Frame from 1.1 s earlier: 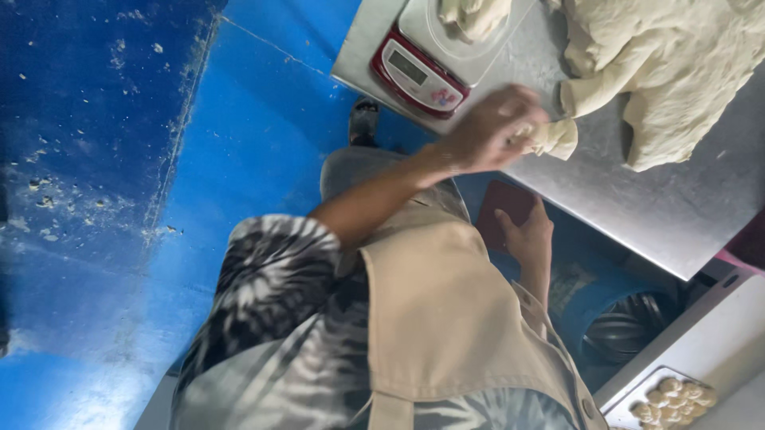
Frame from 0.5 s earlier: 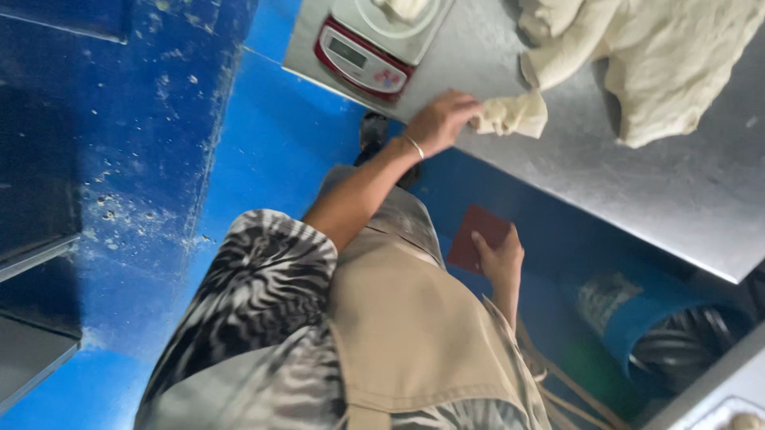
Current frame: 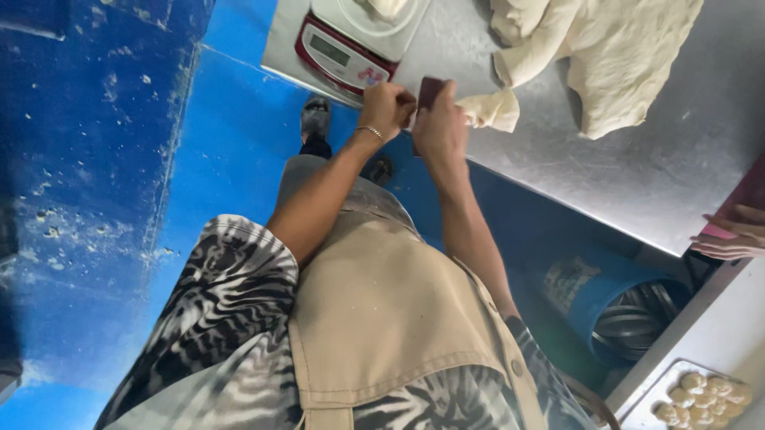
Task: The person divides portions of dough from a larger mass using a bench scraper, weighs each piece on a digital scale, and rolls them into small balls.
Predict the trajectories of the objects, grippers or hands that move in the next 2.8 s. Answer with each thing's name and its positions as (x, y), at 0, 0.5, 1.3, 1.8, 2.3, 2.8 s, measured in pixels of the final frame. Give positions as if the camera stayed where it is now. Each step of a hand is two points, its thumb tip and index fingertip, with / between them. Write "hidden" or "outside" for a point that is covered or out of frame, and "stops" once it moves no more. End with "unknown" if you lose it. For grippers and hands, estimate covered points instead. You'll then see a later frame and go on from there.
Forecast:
dark red bench scraper: (429, 110) (454, 170) (506, 169) (501, 182) (498, 231) (517, 259)
rounded dough portion: (385, 7) (385, 7) (385, 7) (399, 17) outside hidden
left hand: (419, 108)/(416, 103) (427, 62)/(420, 1) (412, 122)/(422, 114) (405, 24)/(399, 0) outside unknown
right hand: (427, 114)/(450, 92) (452, 163)/(475, 147) (504, 163)/(531, 154) (495, 177)/(522, 171) (499, 226)/(521, 230) (519, 252)/(534, 257)

